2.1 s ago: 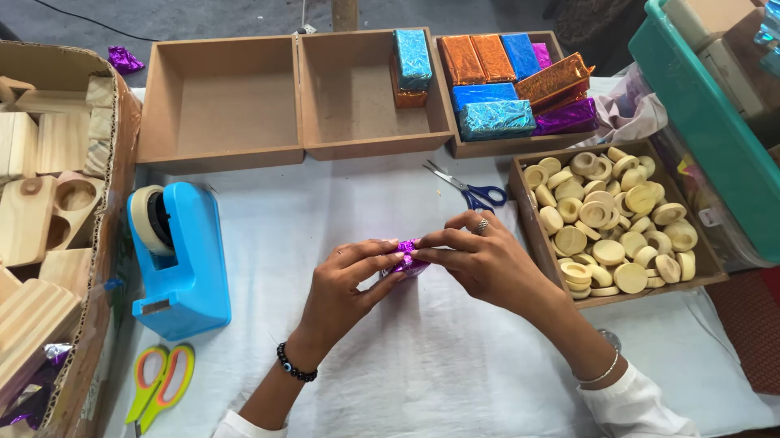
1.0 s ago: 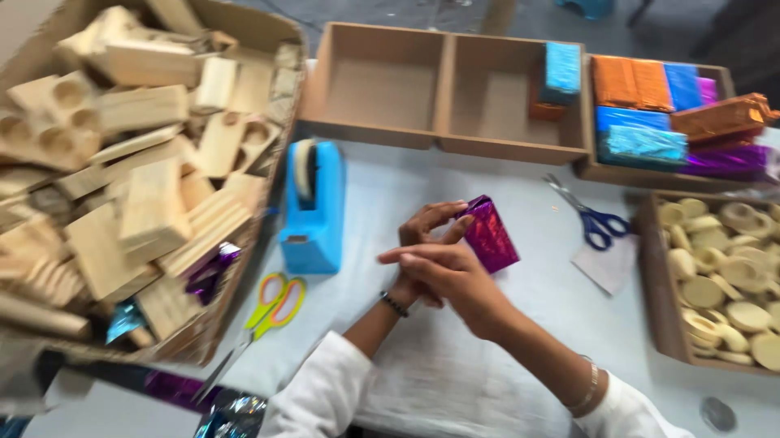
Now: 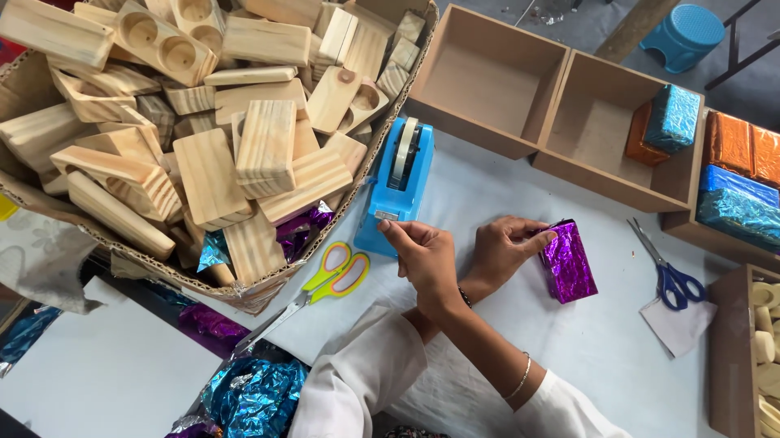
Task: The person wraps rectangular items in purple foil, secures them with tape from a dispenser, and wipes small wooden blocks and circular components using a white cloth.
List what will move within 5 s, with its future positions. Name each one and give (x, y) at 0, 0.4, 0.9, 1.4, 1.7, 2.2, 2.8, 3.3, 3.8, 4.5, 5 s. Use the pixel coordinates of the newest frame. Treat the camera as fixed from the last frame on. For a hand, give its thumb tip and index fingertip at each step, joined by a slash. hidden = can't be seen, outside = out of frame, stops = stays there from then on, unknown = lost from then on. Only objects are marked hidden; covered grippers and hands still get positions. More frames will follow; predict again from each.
purple foil-wrapped block: (567, 260) (569, 262) (596, 261) (595, 295) (589, 294) (586, 294) (596, 286) (592, 284) (591, 284) (594, 279) (590, 269)
left hand: (542, 236)/(537, 225) (544, 237)/(538, 225) (568, 293)/(569, 269) (601, 326)/(614, 316) (595, 331)/(609, 328) (596, 329)/(623, 322) (587, 307)/(613, 283) (589, 307)/(614, 281) (589, 306)/(610, 282) (586, 296)/(612, 275) (582, 286)/(602, 253)
right hand: (385, 223)/(380, 233) (386, 229)/(387, 230) (571, 306)/(568, 296) (624, 327)/(618, 310) (618, 331)/(630, 280) (603, 331)/(623, 283) (601, 321)/(636, 290) (588, 317)/(610, 297) (567, 330)/(602, 295) (552, 334)/(630, 304) (549, 321)/(593, 280)

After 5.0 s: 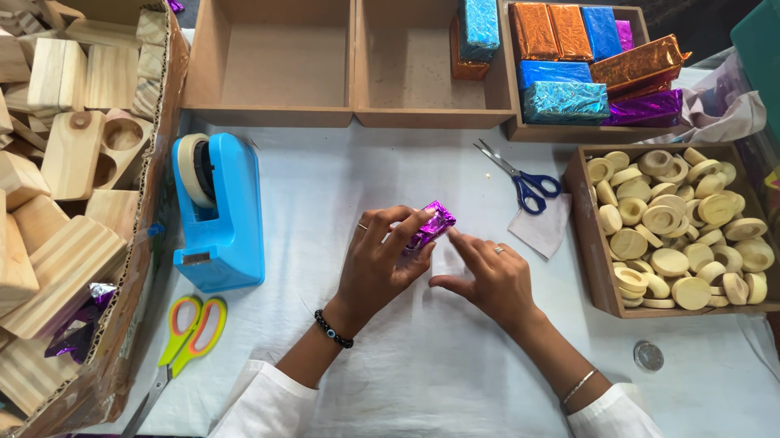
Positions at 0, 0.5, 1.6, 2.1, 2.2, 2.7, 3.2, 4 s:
purple foil-wrapped block: (428, 227) (426, 221) (454, 251) (433, 249) (432, 254) (445, 285) (444, 256) (449, 260)
left hand: (432, 244)/(428, 210) (431, 245)/(403, 204) (430, 274)/(445, 249) (432, 270)/(434, 273) (432, 279)/(427, 287) (413, 262)/(424, 302) (432, 286)/(422, 242) (433, 273)/(434, 258)
right hand: (431, 281)/(451, 227) (446, 262)/(472, 215) (456, 274)/(477, 251) (461, 282)/(465, 250) (458, 283)/(468, 225) (469, 290)/(476, 270) (473, 287)/(468, 235) (467, 284)/(464, 243)

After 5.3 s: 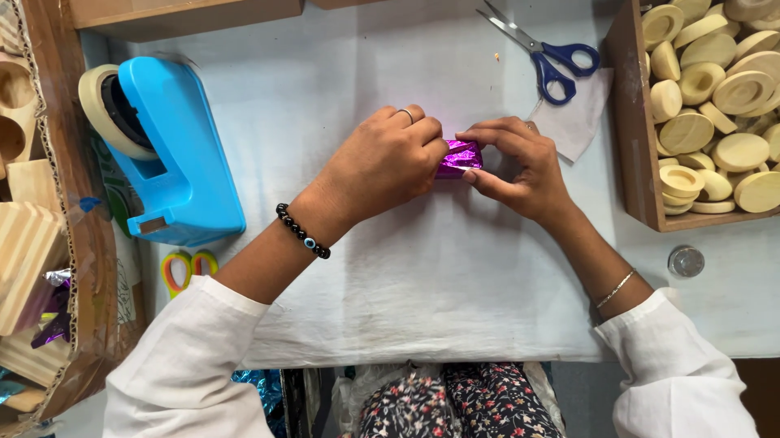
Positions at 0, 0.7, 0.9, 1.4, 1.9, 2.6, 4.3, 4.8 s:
purple foil-wrapped block: (456, 158) (452, 160) (452, 159) (458, 162) outside outside outside outside
left hand: (435, 158)/(422, 159) (432, 162)/(424, 157) (435, 161)/(425, 155) (428, 179)/(453, 134) outside outside outside outside
right hand: (465, 176)/(464, 138) (465, 169)/(462, 144) (476, 151)/(462, 142) (520, 131)/(476, 134) (527, 114)/(487, 113) (481, 143)/(463, 142) unknown

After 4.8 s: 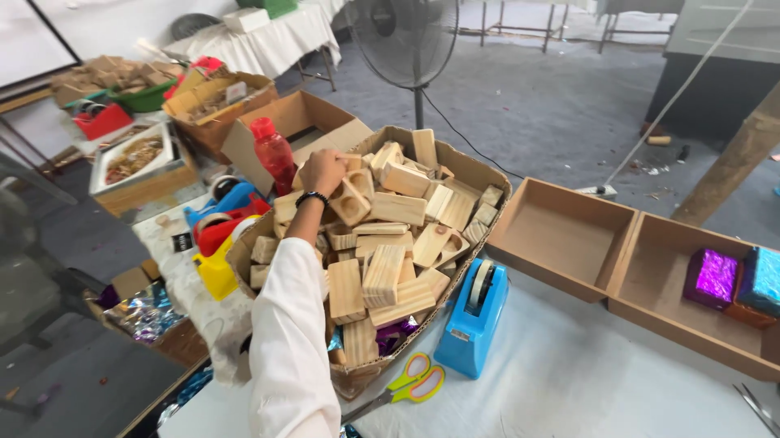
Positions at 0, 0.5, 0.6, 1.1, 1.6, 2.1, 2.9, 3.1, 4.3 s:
wooden two-well box with swivel lid: (347, 195) (352, 146) (410, 206) (670, 422) (673, 409) (681, 415) (674, 415) (673, 406) (664, 423)
white wiping cloth: hidden hidden hidden hidden outside (692, 423) outside outside outside
small blue-handled scissors: (762, 411) (762, 411) (762, 411) (762, 411) outside outside stops
left hand: (340, 158)/(339, 157) (335, 124)/(345, 124) (404, 176)/(421, 174) (667, 387)/(669, 358) (641, 427)/(646, 380) (649, 390)/(664, 417) (652, 408)/(658, 399) (658, 434)/(657, 389) (644, 403)/(662, 408)

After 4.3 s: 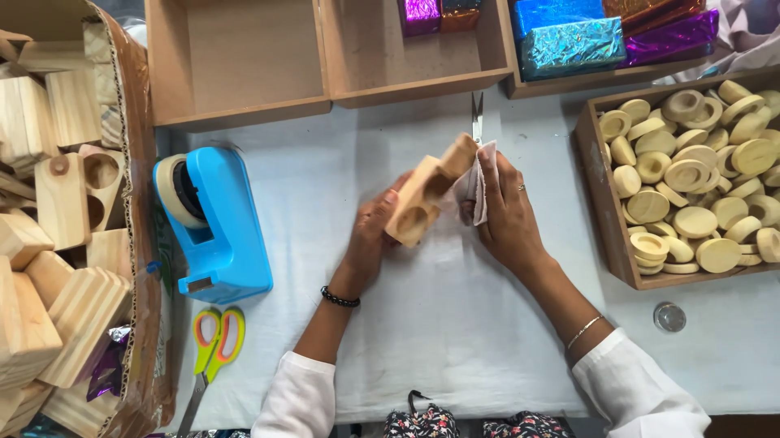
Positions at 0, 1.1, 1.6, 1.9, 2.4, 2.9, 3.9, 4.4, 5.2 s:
wooden two-well box with swivel lid: (423, 198) (444, 211) (428, 217) (414, 190) (381, 185) (394, 199) (385, 199) (386, 196) (394, 210)
white wiping cloth: (478, 183) (474, 191) (468, 203) (462, 217) (467, 215) (464, 186) (516, 190) (460, 206) (518, 195)
left hand: (397, 195)/(422, 177) (422, 224)/(432, 211) (393, 213)/(421, 191) (450, 252)/(403, 170) (393, 196)/(387, 180) (410, 206)/(415, 195) (396, 200)/(407, 202) (397, 197)/(411, 201) (404, 243)/(358, 167)
right hand: (471, 202)/(484, 153) (462, 219)/(494, 162) (469, 221)/(458, 172) (467, 229)/(452, 187) (453, 221)/(446, 193) (466, 211)/(456, 160) (547, 200)/(530, 180) (428, 242)/(443, 188) (578, 192)/(545, 163)

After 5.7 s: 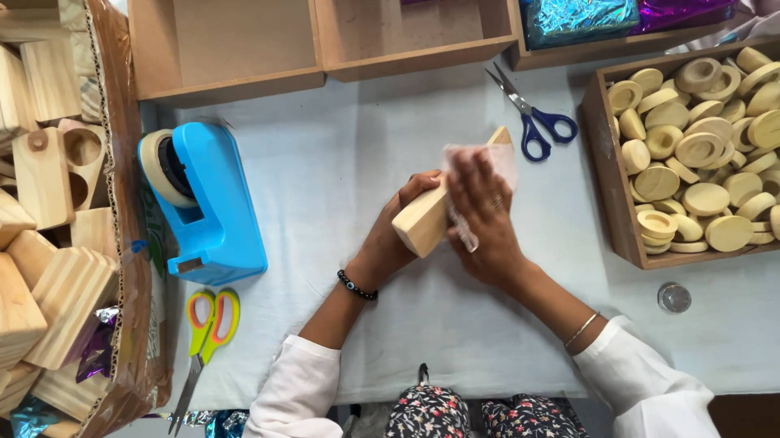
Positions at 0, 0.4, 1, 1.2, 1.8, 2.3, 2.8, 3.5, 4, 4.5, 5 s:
wooden two-well box with swivel lid: (428, 215) (437, 200) (443, 207) (433, 223) (430, 193) (438, 181) (426, 180) (425, 178) (427, 177) (427, 174) (438, 188)
white wiping cloth: (478, 183) (447, 237) (550, 154) (474, 187) (470, 264) (565, 150) (495, 166) (488, 164) (495, 163) (495, 163) (479, 160)
left hand: (451, 234)/(435, 182) (442, 214)/(437, 179) (456, 233)/(456, 169) (451, 230)/(452, 201) (420, 200)/(421, 182) (442, 204)/(437, 171) (443, 206)/(410, 152) (437, 199)/(405, 156) (437, 197)/(406, 154) (435, 195)/(405, 155) (445, 203)/(417, 161)
right hand: (446, 228)/(451, 174) (439, 283)/(416, 259) (552, 178)/(539, 152) (444, 227)/(440, 192) (495, 280)/(446, 276) (564, 179)/(578, 117) (461, 205)/(459, 176) (460, 200)/(457, 165) (464, 201)/(467, 161) (490, 175)/(502, 160) (473, 180)/(470, 167)

